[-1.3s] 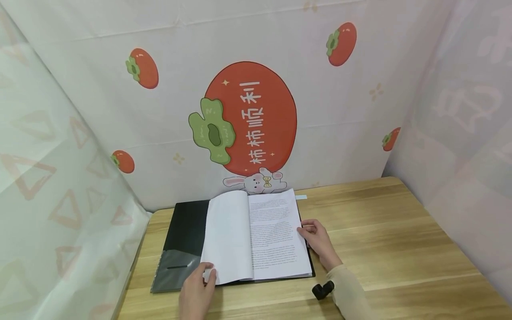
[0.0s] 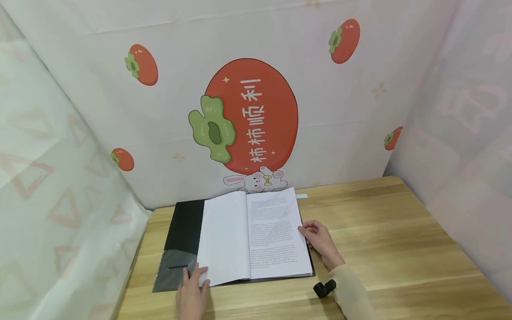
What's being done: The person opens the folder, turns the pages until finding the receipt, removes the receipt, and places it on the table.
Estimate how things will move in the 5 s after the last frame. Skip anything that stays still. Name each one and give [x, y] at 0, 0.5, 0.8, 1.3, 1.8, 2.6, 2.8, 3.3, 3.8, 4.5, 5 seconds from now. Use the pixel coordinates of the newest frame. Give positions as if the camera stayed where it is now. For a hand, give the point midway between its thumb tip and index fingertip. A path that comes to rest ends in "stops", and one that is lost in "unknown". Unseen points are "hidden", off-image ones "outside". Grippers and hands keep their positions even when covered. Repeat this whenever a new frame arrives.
white page with small print: [277, 233] [277, 232] [277, 232] [277, 232] [277, 232] [275, 231] [272, 231] [268, 225] [259, 221] [259, 229] [251, 229]
left hand: [206, 279] [212, 280] [215, 281] [214, 280] [214, 278] [230, 278] [250, 268] [287, 256] [279, 252] [266, 258] [253, 262]
right hand: [301, 228] [302, 229] [302, 229] [302, 229] [301, 226] [293, 221] [289, 220] [278, 218] [262, 222] [268, 221] [286, 224]

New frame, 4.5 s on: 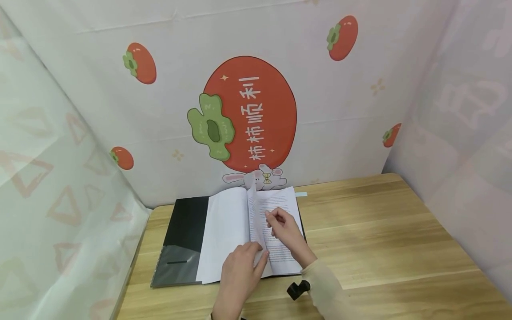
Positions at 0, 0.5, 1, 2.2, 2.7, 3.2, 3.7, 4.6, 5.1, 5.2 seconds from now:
white page with small print: [258, 227] [249, 227] [237, 229] [229, 234] [225, 235] stops
left hand: [265, 255] [252, 258] [237, 259] [218, 264] [211, 265] [205, 268] [205, 270] [205, 272] [208, 268] [209, 268]
right hand: [266, 219] [285, 222] [299, 221] [300, 227] [302, 227] [302, 230] [302, 231] [301, 228] stops

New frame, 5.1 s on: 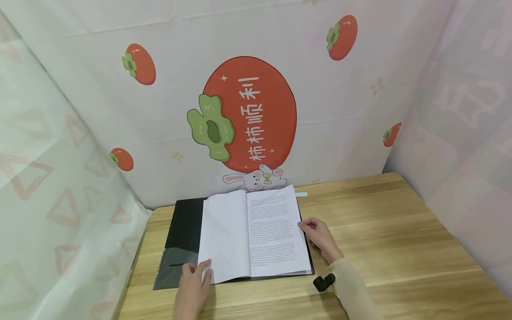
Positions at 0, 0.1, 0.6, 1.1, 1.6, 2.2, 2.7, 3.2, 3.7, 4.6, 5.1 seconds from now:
white page with small print: [277, 231] [277, 231] [275, 230] [272, 229] [265, 224] [258, 226] [254, 225] [255, 224] [256, 227] [231, 231] [226, 233]
left hand: [209, 269] [209, 269] [215, 265] [244, 258] [270, 257] [274, 257] [271, 261] [268, 263] [264, 264] [233, 262] [223, 264]
right hand: [301, 226] [301, 226] [298, 223] [292, 220] [279, 219] [262, 225] [255, 229] [254, 229] [263, 225] [303, 222] [301, 225]

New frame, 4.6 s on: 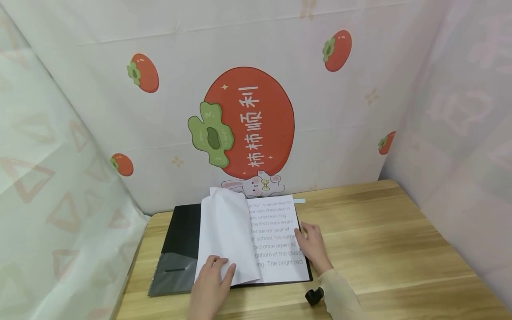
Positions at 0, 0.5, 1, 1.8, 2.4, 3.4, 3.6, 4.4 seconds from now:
white page with small print: [230, 236] [224, 238] [223, 239] stops
left hand: [232, 267] [221, 268] [216, 270] [212, 271] [208, 273] [209, 278] [209, 279] [224, 267]

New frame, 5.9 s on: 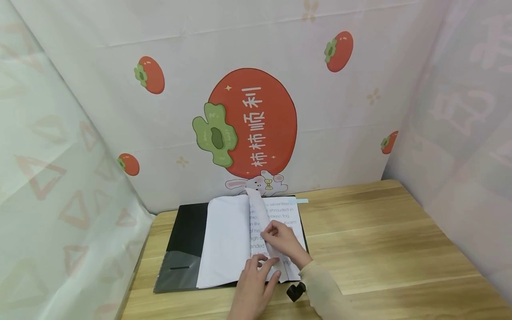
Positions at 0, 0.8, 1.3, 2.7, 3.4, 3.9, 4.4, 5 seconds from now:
white page with large print: [261, 229] [258, 224] [258, 233] [227, 239] stops
pink paper receipt: hidden [281, 238] [281, 238] [272, 240] [276, 235] [269, 242] [268, 241] [274, 244]
left hand: [279, 269] [277, 268] [265, 265] [219, 269] [216, 272] stops
right hand: [263, 237] [258, 240] [279, 234] [291, 242] [293, 241] [293, 240] [288, 245] [294, 239]

